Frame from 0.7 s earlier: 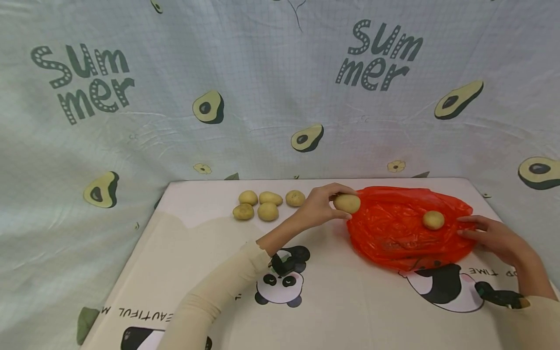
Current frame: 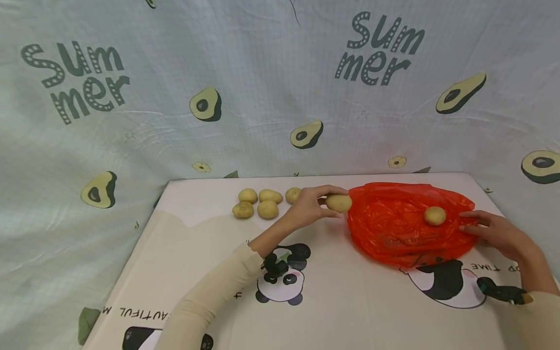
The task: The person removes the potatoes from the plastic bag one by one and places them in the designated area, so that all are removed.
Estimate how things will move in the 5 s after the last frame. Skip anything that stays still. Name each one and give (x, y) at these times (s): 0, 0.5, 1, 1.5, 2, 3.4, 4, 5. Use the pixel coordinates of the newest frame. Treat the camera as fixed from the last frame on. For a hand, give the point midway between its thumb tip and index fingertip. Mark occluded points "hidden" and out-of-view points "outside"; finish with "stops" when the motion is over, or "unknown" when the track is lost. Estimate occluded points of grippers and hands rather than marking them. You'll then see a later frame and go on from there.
yellow potato: (339, 202) (330, 203) (322, 203) (319, 206) (312, 206) (301, 209) stops
left hand: (340, 205) (332, 206) (325, 206) (321, 208) (314, 208) (302, 212) stops

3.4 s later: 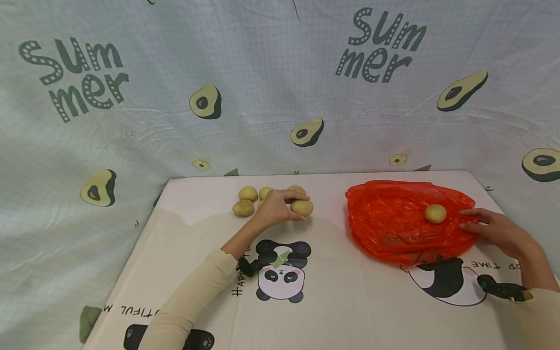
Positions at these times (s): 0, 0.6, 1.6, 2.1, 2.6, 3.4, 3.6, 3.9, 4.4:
left hand: (303, 210) (303, 211) (302, 209) (300, 213) (298, 212) (297, 208) (300, 204) (317, 197) (354, 193)

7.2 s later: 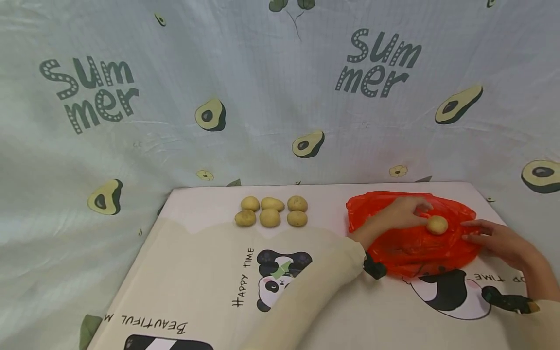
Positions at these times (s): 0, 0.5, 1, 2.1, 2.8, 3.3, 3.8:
yellow potato: (437, 225) (438, 225) (438, 225) (433, 221) (414, 206) (400, 204) (389, 204)
left hand: (427, 216) (440, 216) (442, 226) (436, 221) (416, 209) (403, 208) (394, 209)

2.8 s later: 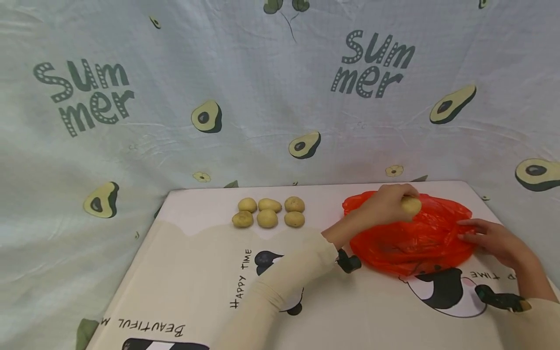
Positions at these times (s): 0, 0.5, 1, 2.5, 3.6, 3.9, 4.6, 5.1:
yellow potato: (410, 205) (397, 203) (386, 203) (344, 206) (318, 214) (309, 215) (287, 220) (277, 222)
left hand: (412, 208) (399, 208) (390, 208) (348, 210) (321, 218) (312, 219) (289, 223) (280, 224)

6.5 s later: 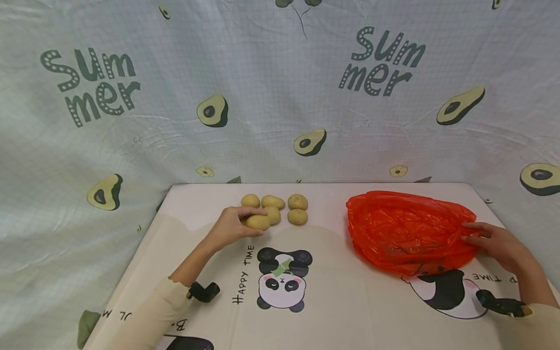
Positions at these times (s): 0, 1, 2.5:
yellow potato: (257, 223) (240, 225) hidden
left hand: (261, 224) (243, 227) unknown
right hand: (461, 231) (473, 227) unknown

